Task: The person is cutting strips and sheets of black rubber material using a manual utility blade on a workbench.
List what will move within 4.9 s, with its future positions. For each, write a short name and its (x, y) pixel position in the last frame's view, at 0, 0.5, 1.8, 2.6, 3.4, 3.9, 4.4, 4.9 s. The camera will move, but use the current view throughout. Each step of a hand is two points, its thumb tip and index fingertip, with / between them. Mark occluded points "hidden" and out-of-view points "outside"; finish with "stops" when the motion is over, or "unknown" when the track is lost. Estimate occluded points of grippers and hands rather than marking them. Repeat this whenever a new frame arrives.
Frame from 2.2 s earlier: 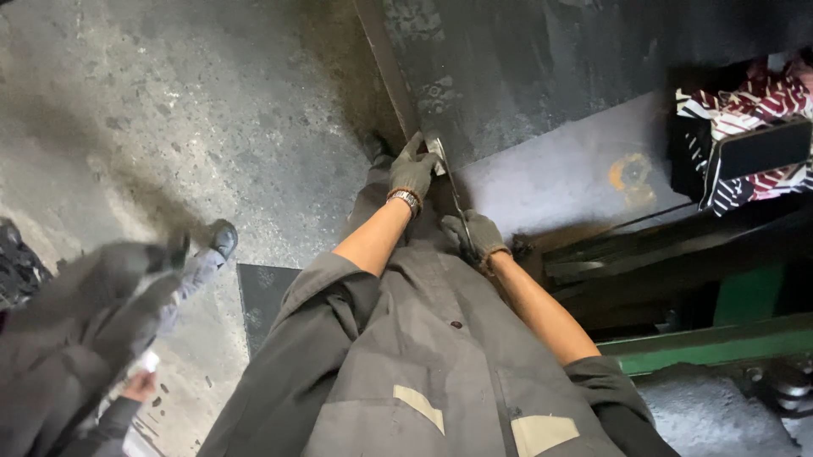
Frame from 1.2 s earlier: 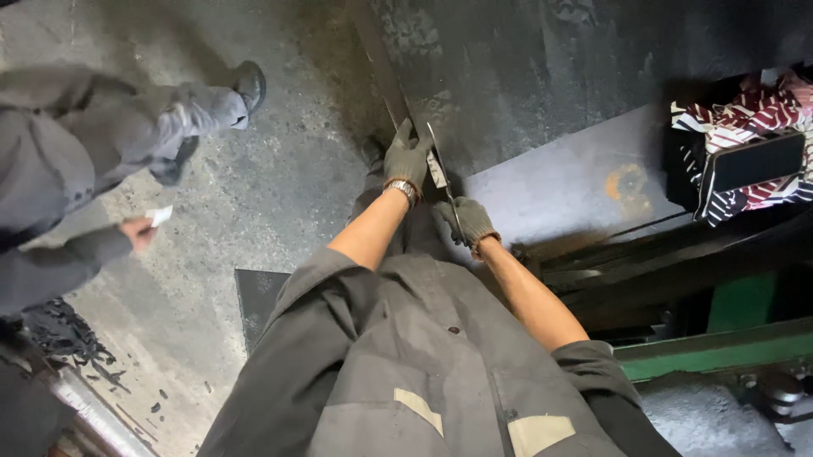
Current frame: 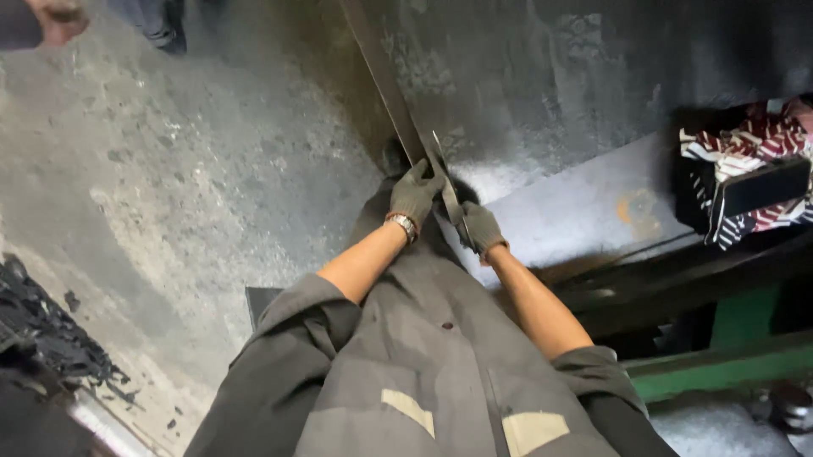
large metal shears: (452, 192) (462, 210) (446, 200) (444, 204) (436, 180) (431, 182) (427, 158) (424, 162)
long black rubber strip: (447, 196) (453, 211) (441, 207) (438, 208) (433, 200) (427, 196) (426, 184) (418, 184)
left hand: (441, 178)/(422, 164) (437, 161)/(418, 139) (425, 165)/(406, 143) (424, 164)/(413, 146) (413, 138)/(387, 111) (409, 135)/(387, 118) (413, 143)/(398, 125) (394, 115)/(374, 94)
right hand: (457, 218)/(460, 223) (462, 227)/(469, 234) (452, 221)/(460, 225) (451, 218)/(459, 223) (434, 203)/(448, 211) (436, 206)/(451, 213) (431, 181)/(443, 187) (428, 183)/(442, 190)

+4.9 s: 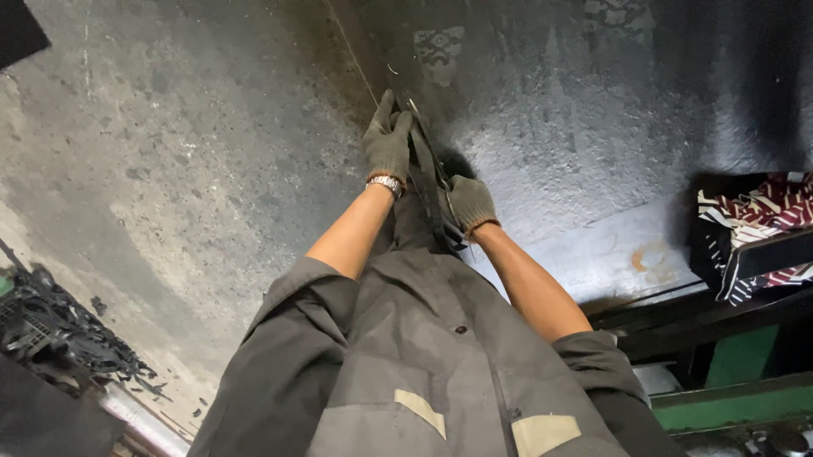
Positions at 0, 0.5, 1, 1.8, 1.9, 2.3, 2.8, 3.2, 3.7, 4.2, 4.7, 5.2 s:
large metal shears: (436, 163) (439, 161) (449, 172) (450, 194) (448, 191) (452, 191) (448, 179) (448, 180) (447, 171) (448, 167) (445, 168) (451, 160)
long black rubber strip: (429, 184) (432, 183) (448, 206) (444, 209) (443, 208) (446, 200) (445, 202) (445, 203) (443, 195) (441, 185) (440, 184) (448, 187)
left hand: (407, 114)/(388, 93) (414, 117)/(399, 96) (439, 165)/(429, 142) (434, 158)/(415, 132) (434, 158)/(417, 132) (438, 163)/(424, 146) (433, 139)/(423, 135) (428, 135)/(422, 134) (435, 144)/(433, 145) (424, 123)/(418, 123) (427, 123)/(426, 126) (442, 146)/(441, 152)
right hand: (439, 183)/(452, 190) (446, 188)/(459, 195) (461, 199)/(466, 201) (452, 207)/(463, 212) (453, 208)/(463, 211) (454, 203)/(466, 211) (447, 195)/(464, 201) (443, 198)/(462, 203) (448, 189)/(461, 195) (444, 184)/(459, 192) (448, 188)/(461, 194) (447, 174)/(461, 184)

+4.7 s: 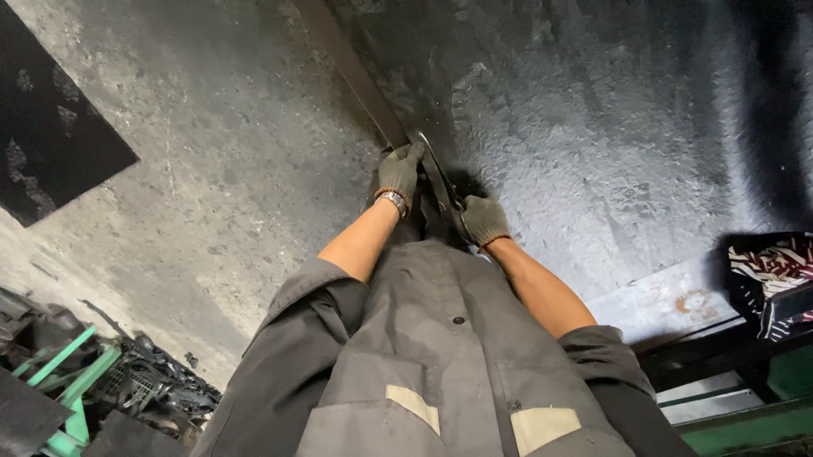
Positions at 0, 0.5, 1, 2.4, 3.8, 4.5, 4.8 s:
large metal shears: (447, 187) (449, 176) (447, 182) (450, 168) (444, 175) (440, 178) (441, 171)
left hand: (420, 145)/(422, 149) (434, 163)/(437, 169) (419, 142)/(417, 143) (432, 150)/(430, 155) (428, 159)/(420, 160) (411, 135)/(411, 136) (416, 142)/(419, 146)
right hand: (451, 204)/(466, 210) (446, 190)/(464, 199) (449, 201)/(464, 208) (448, 183)/(462, 192) (444, 194)/(460, 201) (443, 199)/(461, 203) (442, 191)/(459, 197)

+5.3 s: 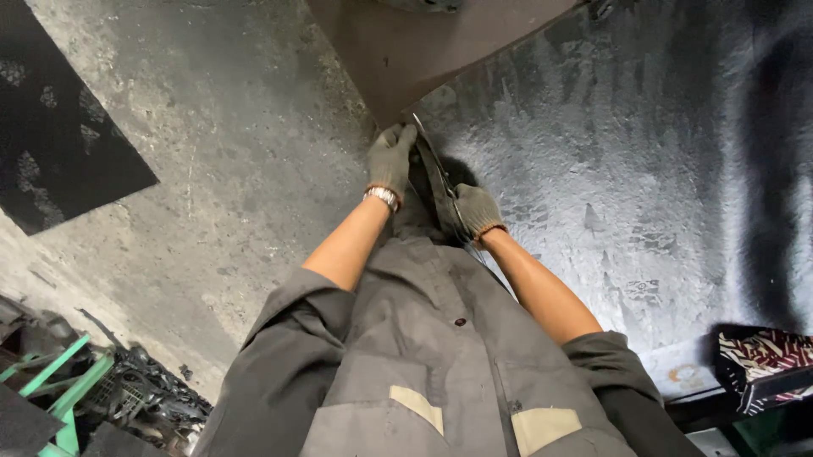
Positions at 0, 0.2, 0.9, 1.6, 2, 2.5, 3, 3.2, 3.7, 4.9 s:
large metal shears: (441, 170) (441, 172) (439, 162) (469, 188) (503, 178) (580, 105) outside outside outside outside
long black rubber strip: (442, 203) (445, 206) (444, 201) (451, 217) (469, 203) (504, 138) (556, 3) outside outside hidden
left hand: (412, 132)/(404, 129) (410, 128)/(402, 127) (417, 133)/(419, 134) (430, 151)/(432, 143) (464, 167)/(465, 158) (501, 73)/(514, 55) (474, 108)/(483, 85) (409, 81)/(419, 80) (222, 2)/(230, 9) outside
right hand: (440, 192)/(457, 201) (443, 193)/(456, 201) (446, 182)/(453, 188) (466, 206)/(487, 209) (482, 205)/(482, 205) (521, 153)/(515, 127) (628, 42)/(602, 42) (634, 50)/(615, 48) outside outside/(527, 16)

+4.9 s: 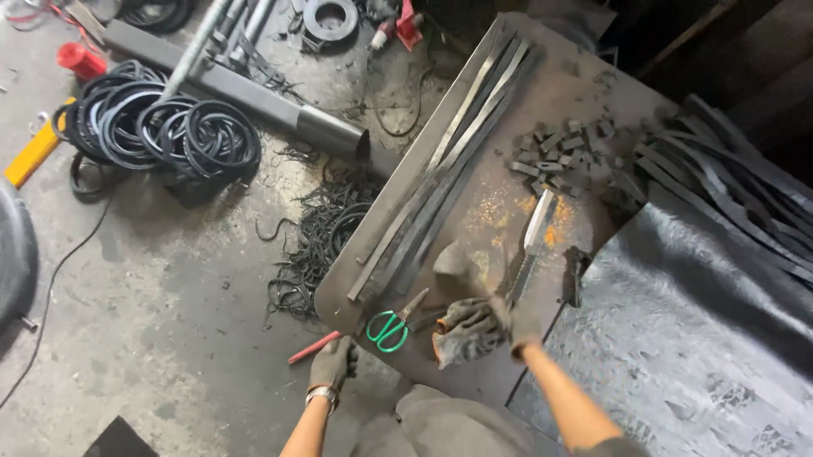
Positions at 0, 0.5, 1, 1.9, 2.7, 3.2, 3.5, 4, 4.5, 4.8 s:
large metal shears: (489, 294) (515, 433) outside outside outside outside outside outside outside outside
left hand: (350, 343)/(356, 352) outside outside outside outside outside outside outside outside outside
right hand: (502, 310)/(514, 317) outside outside outside outside outside outside outside outside outside

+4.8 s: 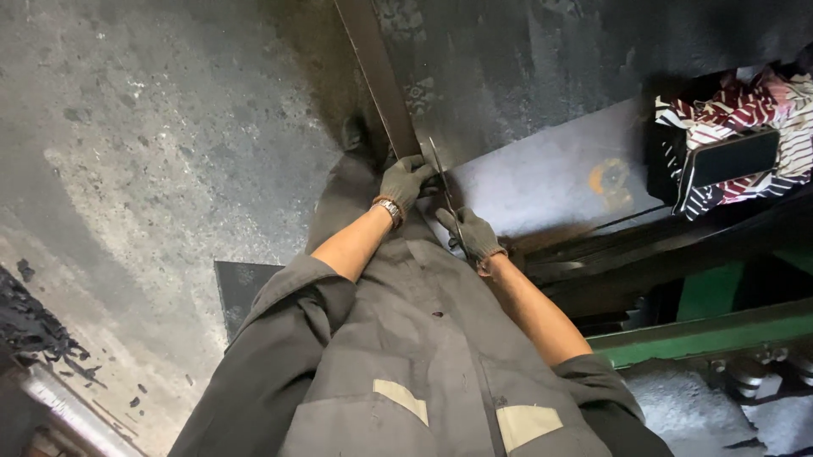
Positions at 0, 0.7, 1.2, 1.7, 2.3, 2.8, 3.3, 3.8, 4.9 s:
large metal shears: (446, 193) (448, 188) (445, 194) (447, 200) (441, 172) (436, 169) (434, 175) (436, 182) (427, 159)
narrow black rubber strip: hidden hidden (431, 167) (429, 159) (431, 162) (427, 160) (425, 166) (419, 162) (417, 158)
left hand: (432, 165)/(434, 161) (431, 162)/(420, 146) (424, 155)/(406, 125) (424, 157)/(407, 130) (429, 163)/(415, 141) (421, 144)/(399, 120) (412, 125)/(392, 104) (413, 128)/(394, 108) (404, 113)/(383, 86)
right hand: (439, 213)/(454, 225) (437, 207)/(452, 225) (438, 219)/(453, 225) (436, 219)/(454, 228) (429, 189)/(437, 208) (429, 190)/(438, 207) (429, 197)/(441, 210) (424, 194)/(437, 208) (420, 181)/(436, 191)

